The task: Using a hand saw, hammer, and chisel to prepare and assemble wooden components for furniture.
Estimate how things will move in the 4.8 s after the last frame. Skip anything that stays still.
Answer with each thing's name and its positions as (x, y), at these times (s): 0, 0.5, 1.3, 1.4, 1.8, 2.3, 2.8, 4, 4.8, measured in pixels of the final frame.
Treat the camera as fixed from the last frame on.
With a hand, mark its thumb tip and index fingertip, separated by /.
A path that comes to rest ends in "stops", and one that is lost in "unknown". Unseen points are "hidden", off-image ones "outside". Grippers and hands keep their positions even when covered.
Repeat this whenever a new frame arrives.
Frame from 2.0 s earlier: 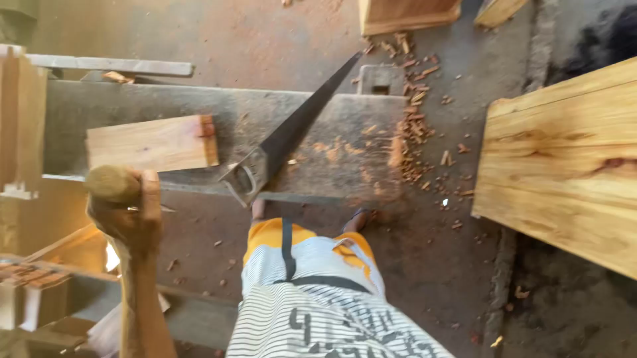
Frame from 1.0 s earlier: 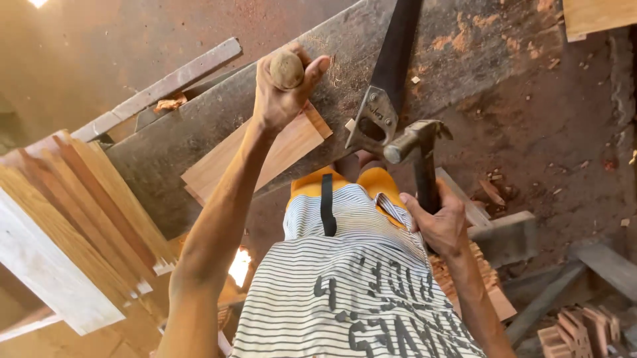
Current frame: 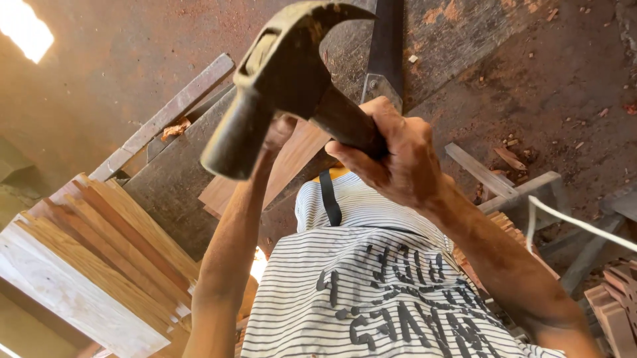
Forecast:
wide chisel with wooden handle: hidden hidden (274, 101) (272, 99) (263, 94) (253, 87) (290, 120) (299, 125) hidden
claw hammer: (326, 105) (310, 109) (355, 107) (348, 111) (325, 122) (346, 130) (365, 136) (379, 142) (356, 145)
left hand: (298, 105)/(292, 84) (302, 104)/(295, 78) (313, 97)/(311, 94) (309, 98)/(310, 91) (314, 96)/(309, 100) (289, 71)/(286, 88) (327, 114)/(318, 114) (333, 122)/(322, 129) (332, 127)/(327, 112)
right hand: (334, 143)/(354, 123) (334, 138)/(359, 132) (364, 152)/(386, 145) (361, 155)/(382, 148) (342, 156)/(369, 148) (359, 164)/(380, 159) (368, 171)/(387, 167) (384, 178)/(406, 175) (370, 172)/(389, 164)

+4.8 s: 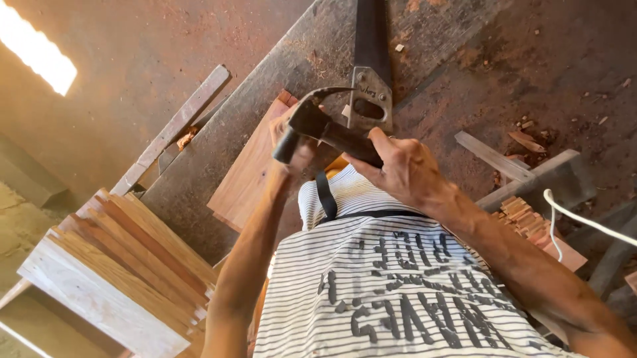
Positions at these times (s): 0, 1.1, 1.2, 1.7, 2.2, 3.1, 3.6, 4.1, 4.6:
wide chisel with wooden handle: hidden hidden (306, 140) (298, 134) (298, 134) (298, 134) (281, 126) (248, 94) (262, 114)
claw hammer: (338, 137) (342, 156) (358, 168) (381, 140) (355, 163) (381, 142) (349, 151) (343, 100) (285, 109)
left hand: (317, 123)/(311, 110) (331, 144)/(327, 127) (333, 140)/(328, 127) (330, 122)/(321, 125) (338, 138)/(336, 131) (329, 134)/(323, 132) (307, 106)/(301, 113) (283, 85)/(277, 89) (284, 102)/(285, 91)
right hand: (353, 161)/(373, 153) (354, 179)/(377, 163) (356, 184)/(379, 168) (382, 171)/(403, 170) (371, 184)/(392, 175) (386, 176)/(412, 174) (363, 179)/(379, 150) (347, 139)/(373, 136) (306, 135)/(330, 125)

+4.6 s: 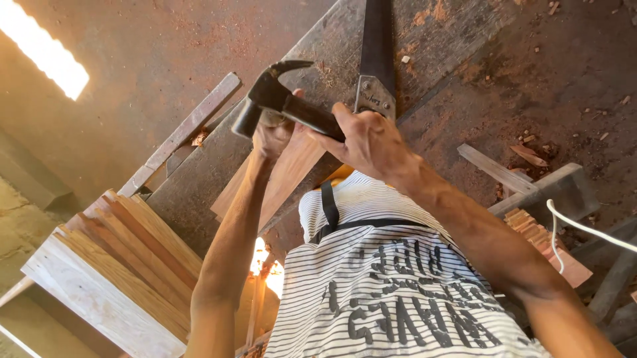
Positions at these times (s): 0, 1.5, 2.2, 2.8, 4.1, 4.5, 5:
wide chisel with wooden handle: (274, 116) hidden hidden hidden (367, 139) (371, 160) (363, 184)
claw hammer: (299, 109) (351, 148) (371, 149) (371, 154) (440, 56) stops
short wooden board with tenon ends: (273, 171) (273, 171) (273, 171) (273, 171) (265, 177) (237, 176) (259, 179)
left hand: (295, 105)/(296, 94) (329, 129)/(323, 119) (332, 147)/(327, 144) (332, 146)/(326, 138) (324, 163)/(282, 119) (297, 149)/(275, 117) (307, 170)/(289, 129)
right hand: (318, 135)/(342, 127) (369, 173)/(389, 164) (383, 181)/(402, 173) (388, 181)/(408, 174) (369, 183)/(381, 163) (380, 208)/(385, 182) (381, 221)/(387, 188)

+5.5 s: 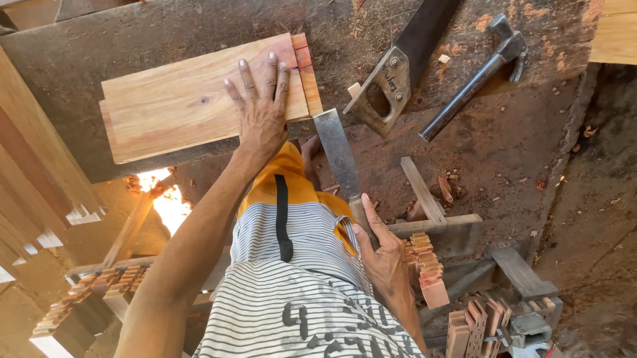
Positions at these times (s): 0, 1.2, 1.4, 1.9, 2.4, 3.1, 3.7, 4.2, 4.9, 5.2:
wide chisel with wooden handle: (347, 182) (343, 181) (342, 173) (337, 161) (328, 131) (327, 125) (330, 137) (328, 120) (336, 91) (358, 141)
right hand: (354, 226)/(366, 194) (350, 227)/(360, 197) (347, 218)/(358, 188) (340, 207)/(355, 175) (330, 177)/(344, 148) (331, 171)/(345, 140) (334, 180)/(349, 149) (331, 169)/(344, 137) (334, 143)/(352, 112) (357, 194)/(377, 162)

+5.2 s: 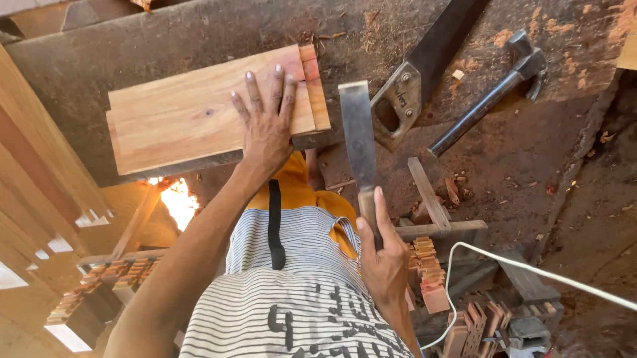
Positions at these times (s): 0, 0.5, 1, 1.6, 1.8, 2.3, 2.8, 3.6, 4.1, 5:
wide chisel with wooden handle: (364, 167) (353, 200) (345, 189) (339, 170) (335, 156) (334, 150) (333, 137) (366, 91) (338, 92) (338, 92)
short wooden board with tenon ends: (217, 110) (215, 112) (214, 113) (216, 112) (214, 110) (215, 112) (215, 109) (195, 101) (197, 103) (218, 116)
hand saw: (430, 57) (430, 57) (430, 57) (430, 57) (430, 57) (430, 57) (430, 57) (430, 57) (430, 57) (453, 126)
left hand: (290, 135)/(289, 79) (289, 133)/(289, 79) (288, 133)/(289, 80) (293, 132)/(289, 80) (291, 131)/(290, 80) (287, 129)/(290, 80) (285, 129)/(290, 78) (272, 108)/(280, 48) (274, 116)/(281, 50) (285, 134)/(291, 71)
right hand: (361, 221)/(382, 188) (358, 253)/(371, 221) (348, 236)/(360, 204) (341, 213)/(354, 181) (338, 203)/(353, 173) (336, 196)/(350, 165) (333, 177)/(348, 145) (344, 138)/(356, 130) (342, 137)/(355, 130) (430, 227)/(454, 195)

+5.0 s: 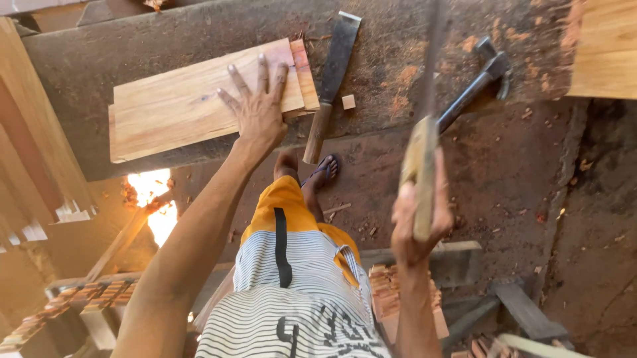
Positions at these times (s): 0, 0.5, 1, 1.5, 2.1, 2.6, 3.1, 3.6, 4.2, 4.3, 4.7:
hand saw: (429, 94) (333, 200) (329, 217) (324, 199) (331, 230) (340, 200) (335, 244) (325, 208) (349, 219) (346, 209) (335, 231)
left hand: (277, 125)/(284, 63) (274, 125)/(278, 65) (269, 117)/(278, 62) (269, 116)/(279, 63) (272, 119)/(277, 66) (266, 122)/(278, 65) (263, 115)/(277, 60) (265, 111)/(278, 56) (274, 119)/(275, 60) (267, 117)/(275, 58) (265, 112)/(277, 54)
right hand: (413, 189)/(435, 159) (354, 277)/(361, 244) (358, 300)/(364, 269) (349, 279)/(356, 249) (357, 309)/(359, 285) (364, 293)/(372, 260) (361, 322)/(366, 291) (351, 300)/(361, 267) (371, 329)/(387, 292) (368, 316)/(382, 281) (358, 316)/(366, 282)

